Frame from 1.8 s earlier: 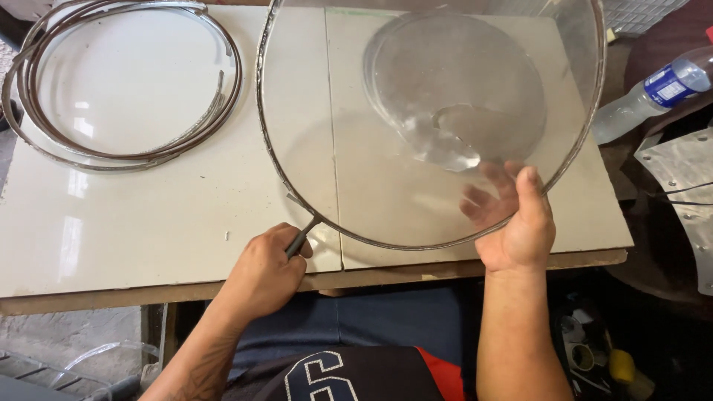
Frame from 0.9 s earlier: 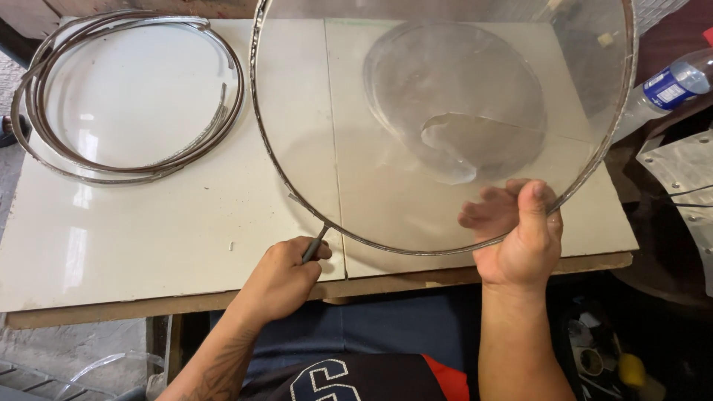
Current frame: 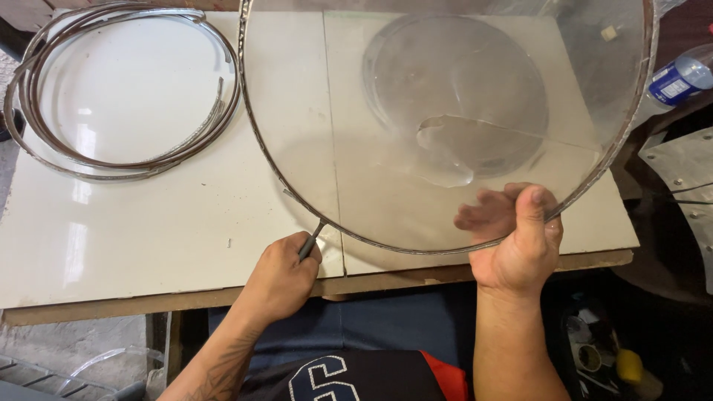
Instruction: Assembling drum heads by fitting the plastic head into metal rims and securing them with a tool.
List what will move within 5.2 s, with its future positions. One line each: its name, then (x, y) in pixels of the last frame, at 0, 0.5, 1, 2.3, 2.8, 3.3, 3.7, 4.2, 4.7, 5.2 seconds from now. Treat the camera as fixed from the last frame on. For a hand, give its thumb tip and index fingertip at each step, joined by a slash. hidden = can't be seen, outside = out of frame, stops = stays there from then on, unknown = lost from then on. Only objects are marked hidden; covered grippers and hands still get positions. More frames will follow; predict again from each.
clear plastic drum head with metal rim: (446, 60) (426, 78) (454, 64) (440, 61) (457, 53) (468, 53) (461, 54) (452, 52) (439, 75) (461, 64)
dark-handled nipper pliers: (310, 243) (308, 251) (314, 251) (316, 248) (316, 241) (327, 244) (327, 247) (322, 248) (322, 252) (316, 242)
left hand: (306, 265)/(319, 263) (304, 273)/(314, 269) (307, 279)/(328, 260) (313, 270)/(323, 267) (315, 275)/(338, 256) (326, 276)/(348, 257) (329, 277)/(348, 263) (324, 272)/(334, 273) (316, 275)/(326, 276) (314, 274)/(334, 254)
right hand: (540, 195)/(515, 193) (533, 170)/(508, 172) (551, 181)/(524, 181) (544, 178)/(516, 177) (552, 175)/(524, 175) (556, 188)/(529, 187) (546, 200)/(519, 196) (541, 205)/(513, 201) (535, 177)/(509, 180) (550, 186)/(524, 186)

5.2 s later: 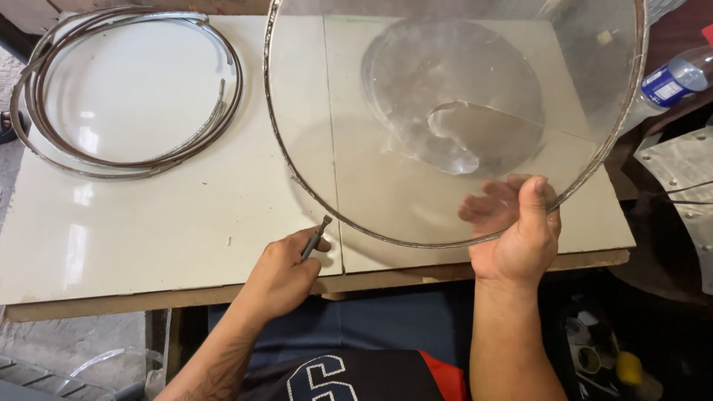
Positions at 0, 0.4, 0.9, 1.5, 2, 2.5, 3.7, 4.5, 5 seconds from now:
clear plastic drum head with metal rim: (456, 65) (446, 66) (438, 76) (431, 102) (447, 83) (439, 71) (447, 75) (441, 61) (428, 60)
dark-handled nipper pliers: (314, 239) (315, 242) (313, 246) (310, 248) (335, 253) stops
left hand: (312, 271)/(332, 252) (311, 268)/(329, 260) (310, 265)/(319, 267) (305, 278)/(326, 263) (330, 279)/(352, 265) (328, 271)/(344, 264) (323, 282)/(345, 264) (326, 278)/(345, 263) (328, 277)/(346, 269)
right hand: (543, 183)/(518, 183) (539, 191)/(513, 189) (538, 181)/(512, 180) (531, 174)/(509, 177) (539, 178)/(513, 182) (520, 200)/(496, 197) (530, 185)/(506, 185) (521, 205)/(497, 202) (510, 214)/(486, 211)

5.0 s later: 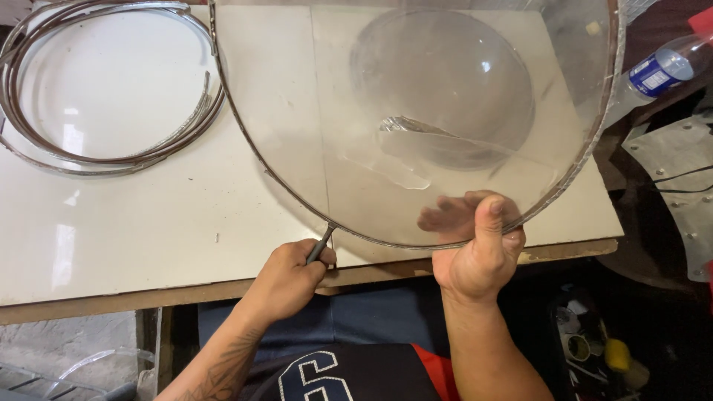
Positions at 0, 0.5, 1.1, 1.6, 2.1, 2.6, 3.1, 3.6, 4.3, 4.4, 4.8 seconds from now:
clear plastic drum head with metal rim: (416, 47) (408, 40) (406, 51) (421, 61) (416, 56) (413, 48) (400, 43) (402, 69) (401, 92) (398, 101) (348, 120)
dark-handled nipper pliers: (320, 245) (313, 246) (302, 238) (297, 237) (301, 234) (298, 234) (291, 230) (293, 233) (258, 216) (237, 209) (200, 169)
left hand: (318, 271)/(336, 262) (314, 271)/(326, 272) (301, 262)/(306, 264) (294, 264)/(312, 249) (299, 262)/(318, 246) (297, 257)/(311, 250) (290, 250)/(298, 253) (286, 250)/(292, 257) (263, 243)/(279, 221) (253, 225)/(267, 211) (214, 171)/(229, 168)
right hand: (499, 204)/(475, 201) (498, 202)/(470, 199) (500, 171)/(474, 168) (519, 165)/(493, 166) (514, 170)/(488, 171) (508, 183)/(481, 183) (495, 181)/(467, 186) (501, 153)/(477, 158) (496, 153)/(477, 158) (491, 157)/(473, 162) (450, 158)/(436, 160)

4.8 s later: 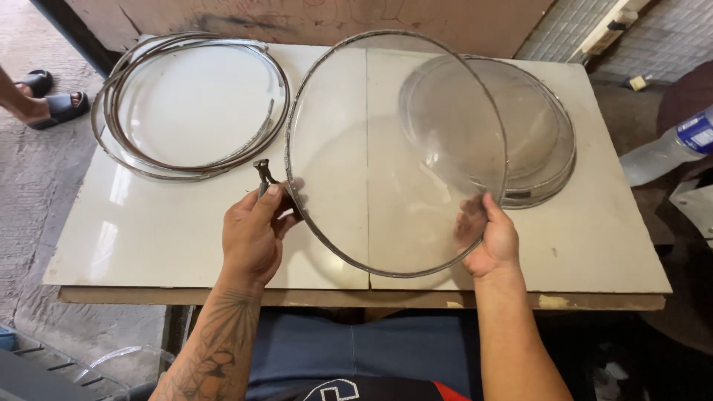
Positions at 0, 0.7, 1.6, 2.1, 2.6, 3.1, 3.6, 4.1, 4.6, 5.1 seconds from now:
clear plastic drum head with metal rim: (397, 153) (381, 163) (390, 159) (438, 133) (450, 125) (461, 125) (449, 150) (419, 170) (402, 174) (390, 166)
dark-handled nipper pliers: (266, 185) (283, 184) (247, 186) (253, 190) (257, 190) (256, 195) (252, 203) (248, 208) (240, 212) (232, 209)
left hand: (278, 188)/(290, 186) (286, 193)/(303, 188) (283, 191)/(283, 187) (274, 186)/(280, 192) (275, 193)/(282, 200) (273, 210)/(276, 218) (265, 220)/(268, 227) (258, 228)/(254, 234) (255, 213)/(254, 235) (250, 206)/(257, 214)
right hand: (488, 196)/(474, 197) (455, 205)/(447, 205) (468, 212)/(463, 208) (513, 224)/(509, 221) (530, 230)/(520, 228) (539, 240)/(530, 235) (518, 255)/(513, 249) (488, 253)/(481, 246) (467, 255)/(461, 249) (469, 222)/(463, 219)

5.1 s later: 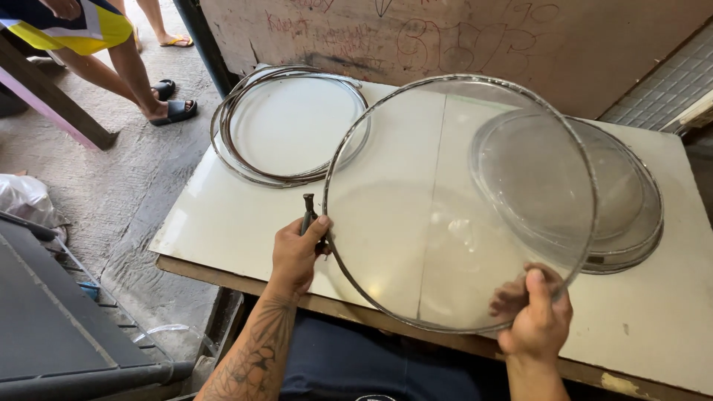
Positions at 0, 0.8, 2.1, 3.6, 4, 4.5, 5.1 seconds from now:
clear plastic drum head with metal rim: (460, 204) (425, 234) (430, 229) (446, 212) (443, 218) (436, 223) (436, 223)
dark-handled nipper pliers: (310, 217) (324, 226) (324, 223) (313, 223) (302, 257) (268, 244) (300, 236)
left hand: (326, 217)/(329, 226) (329, 242)/(339, 239) (334, 230)/(339, 235) (318, 239)/(313, 240) (299, 276)/(295, 270) (273, 245)/(267, 260) (345, 228)/(343, 236)
right hand: (533, 273)/(526, 269) (499, 255)/(491, 252) (501, 256)/(496, 255) (520, 256)/(510, 259) (517, 256)/(507, 260) stops

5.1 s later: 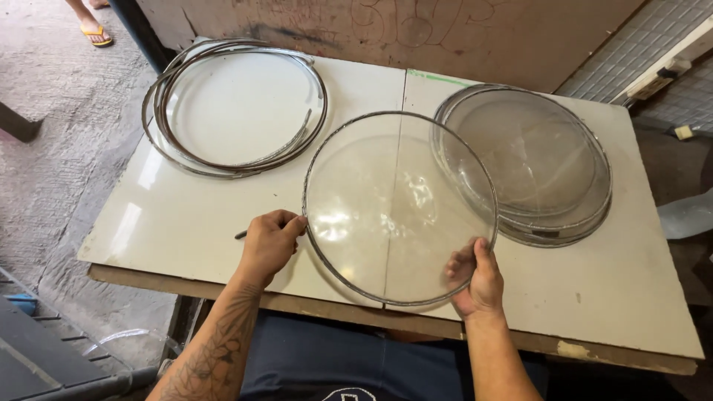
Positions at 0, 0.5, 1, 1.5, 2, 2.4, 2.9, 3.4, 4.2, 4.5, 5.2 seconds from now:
clear plastic drum head with metal rim: (400, 207) (401, 205) (404, 202) (403, 203) (402, 206) (402, 206) (405, 199) (402, 200) (407, 197) (407, 182) (405, 197)
left hand: (304, 219)/(302, 227) (295, 220)/(299, 225) (293, 218)/(297, 210) (299, 221)/(302, 218) (299, 227)/(297, 228) (301, 232)/(299, 233) (300, 220)/(298, 230) (303, 224)/(298, 222) (298, 213)/(304, 220) (306, 203)/(293, 207) (300, 211)/(299, 212)

